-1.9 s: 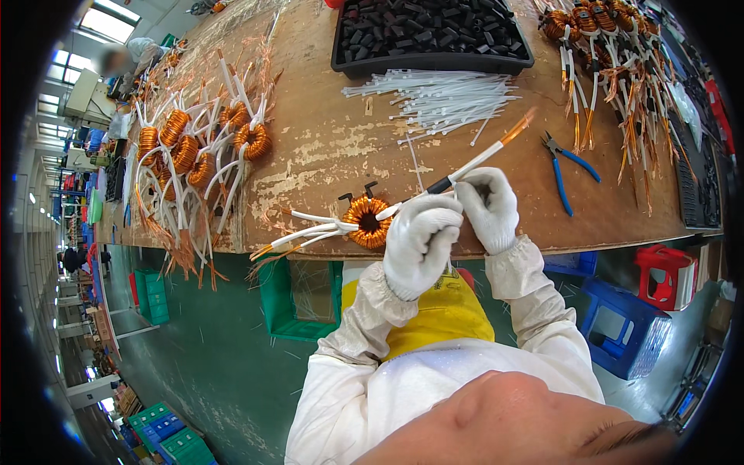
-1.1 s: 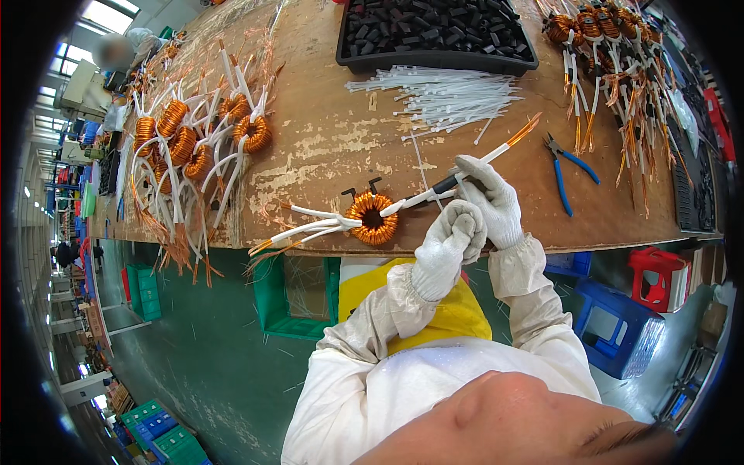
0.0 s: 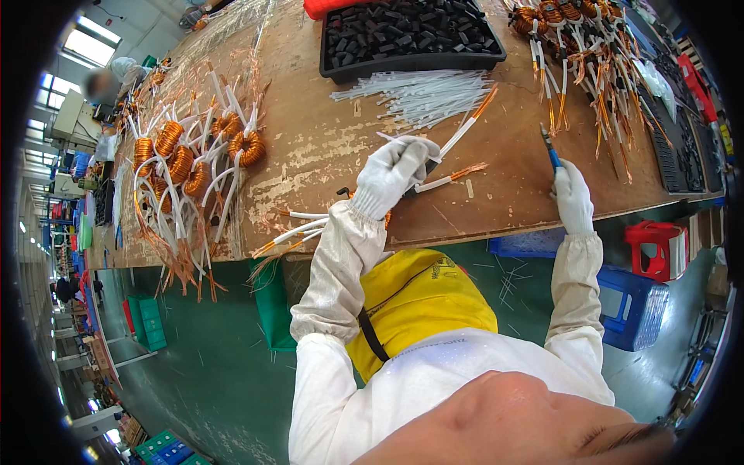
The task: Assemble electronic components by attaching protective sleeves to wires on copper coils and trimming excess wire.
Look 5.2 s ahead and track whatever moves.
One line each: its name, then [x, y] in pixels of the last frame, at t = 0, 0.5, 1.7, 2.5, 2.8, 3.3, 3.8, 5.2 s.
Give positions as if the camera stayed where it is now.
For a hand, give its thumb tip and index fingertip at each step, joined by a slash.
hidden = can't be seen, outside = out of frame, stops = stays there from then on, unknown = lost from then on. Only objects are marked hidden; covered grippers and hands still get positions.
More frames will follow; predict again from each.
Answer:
blue-handled cutting pliers: [553, 157] [471, 181] [445, 198] [445, 195] [452, 194] [506, 170] [458, 195] [467, 193]
left hand: [423, 147]/[435, 152] [410, 134]/[427, 143] [396, 129]/[413, 135] [397, 129]/[415, 136] [397, 133]/[413, 137] [412, 213]/[400, 158] [373, 210]/[388, 174] [446, 223]/[458, 206]
right hand: [546, 174]/[554, 164] [479, 200]/[490, 168] [462, 214]/[463, 180] [455, 207]/[455, 179] [460, 208]/[463, 180] [497, 186]/[508, 163] [457, 205]/[461, 168] [478, 199]/[470, 173]

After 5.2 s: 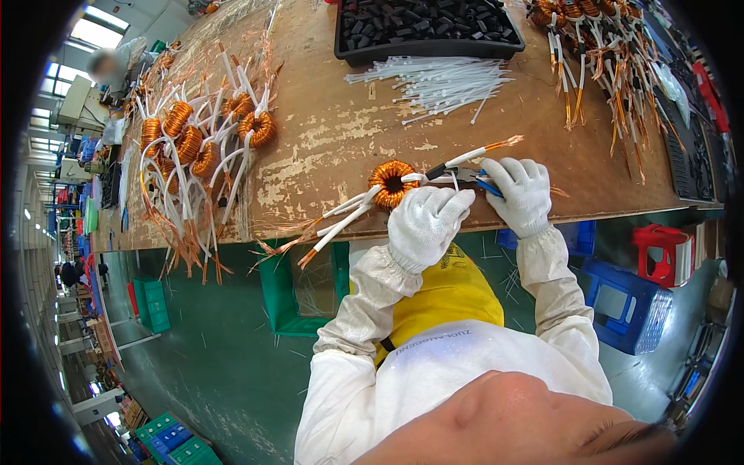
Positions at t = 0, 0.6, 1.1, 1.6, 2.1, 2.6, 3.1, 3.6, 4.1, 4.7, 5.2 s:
copper coil with white leads: [394, 185] [393, 183] [397, 185] [424, 193] [580, 110] [629, 11] [639, 12] hidden hidden hidden hidden
blue-handled cutting pliers: [484, 181] [533, 149] [538, 142] [565, 152] stops
copper coil with white leads: [257, 128] [257, 128] [257, 128] [257, 128] [257, 128] [257, 128] [257, 128] [257, 128] [261, 126] [266, 130] [298, 132]
left hand: [460, 211]/[473, 194] [478, 273]/[502, 243] [404, 219]/[396, 166] [410, 207]/[432, 184] [469, 192]/[480, 150] [409, 225]/[398, 170] [400, 211]/[393, 176] [401, 204]/[394, 180] [236, 197]/[214, 192] [295, 211]/[274, 191] [322, 195]/[308, 177]
right hand: [492, 189]/[486, 162] [529, 160]/[541, 135] [533, 152]/[547, 128] [464, 210]/[464, 177] [591, 165]/[571, 160] [619, 45]/[630, 32] [583, 107]/[585, 90] [524, 127]/[524, 105] [497, 128]/[491, 121] [491, 130]/[487, 122] [488, 132]/[483, 124]

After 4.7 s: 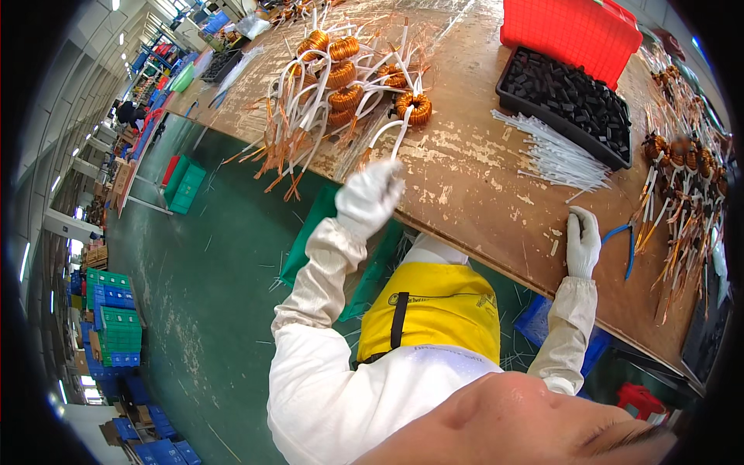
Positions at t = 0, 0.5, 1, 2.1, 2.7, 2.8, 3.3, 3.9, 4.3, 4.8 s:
copper coil with white leads: [413, 109] [434, 128] [490, 162] [475, 201] [471, 208] stops
left hand: [399, 185]/[392, 158] [427, 186]/[422, 167] [471, 168]/[492, 146] [470, 235]/[489, 188] [499, 220]/[503, 209] stops
right hand: [574, 217]/[574, 209] [571, 217]/[571, 209] [510, 234]/[502, 224] [531, 241]/[539, 228] [531, 243]/[539, 247] [538, 249]/[545, 251] [604, 140]/[605, 133] [605, 107]/[605, 98] [613, 110]/[615, 105] [597, 133]/[603, 122]

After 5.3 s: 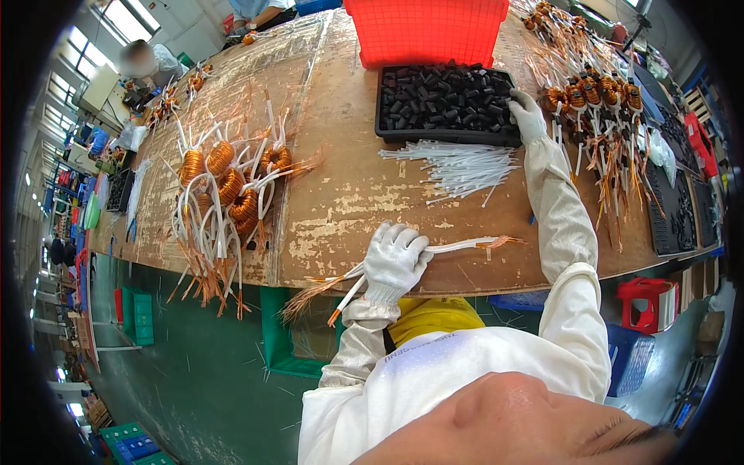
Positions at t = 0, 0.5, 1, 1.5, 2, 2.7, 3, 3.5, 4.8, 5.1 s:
black protective sleeve: hidden [549, 190] hidden hidden hidden [544, 239] [519, 240] [514, 236] stops
left hand: [427, 251]/[425, 243] [455, 254]/[453, 235] [457, 244]/[459, 240] [458, 238]/[453, 230] [461, 241]/[457, 234] [462, 242]/[460, 231] [488, 242]/[492, 228] [491, 243]/[493, 234] stops
right hand: [509, 101]/[510, 91] [554, 184]/[543, 172] [482, 248]/[476, 232] [510, 224]/[504, 220] [482, 246]/[484, 228] [552, 234]/[548, 221] [531, 244]/[529, 230] [525, 241]/[524, 229] [521, 242]/[518, 226] [519, 241]/[517, 227]

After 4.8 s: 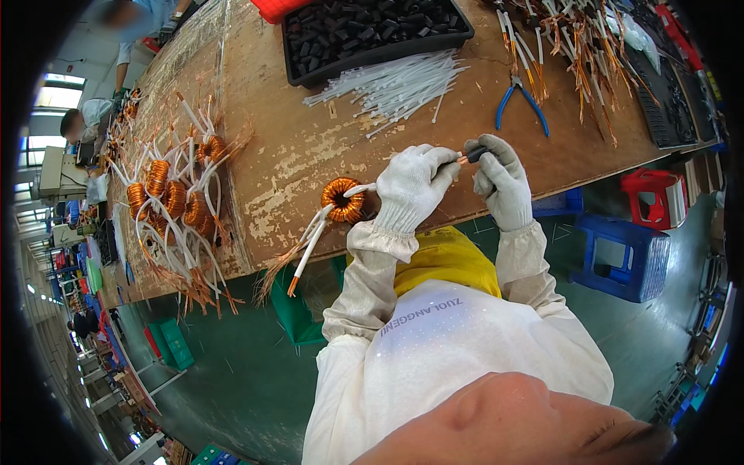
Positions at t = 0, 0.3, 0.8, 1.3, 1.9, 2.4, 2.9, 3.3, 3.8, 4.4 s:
black protective sleeve: [477, 153] [476, 152] [471, 154] [472, 155] [470, 150] [472, 150] [471, 149] [473, 149] [499, 137] hidden
right hand: [488, 156]/[482, 138] [486, 155]/[481, 138] [483, 154]/[479, 144] [474, 155]/[473, 139] [486, 148]/[478, 138] [486, 147]/[476, 136] [485, 150]/[477, 136] [484, 151]/[480, 136] [507, 141]/[504, 132] [470, 174]/[465, 163]

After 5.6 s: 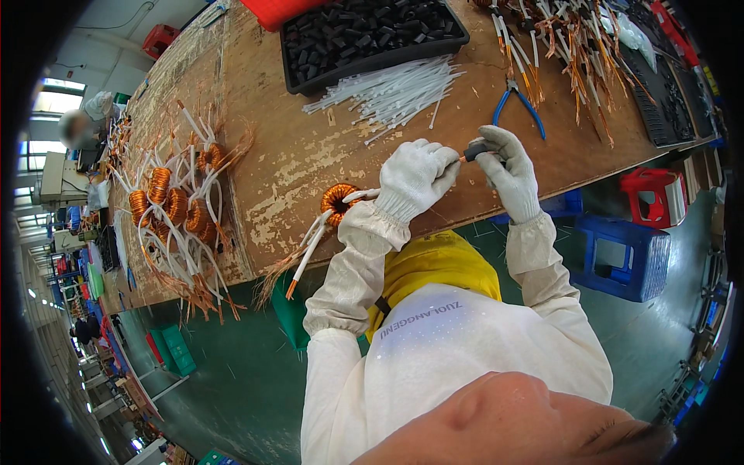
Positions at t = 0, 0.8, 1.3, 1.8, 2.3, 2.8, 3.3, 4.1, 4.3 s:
black protective sleeve: [475, 151] [465, 155] [465, 156] [464, 156] [461, 160] [459, 160] [453, 155] [448, 161] [442, 158]
left hand: [453, 166]/[453, 161] [442, 176]/[439, 159] [410, 185]/[406, 178] stops
right hand: [481, 157]/[481, 131] [469, 162]/[472, 129] [469, 162]/[474, 126] [469, 155]/[467, 135] [467, 156]/[466, 153] [462, 159]/[456, 151] [447, 170]/[442, 158] [454, 158]/[444, 149] [446, 157]/[439, 153]

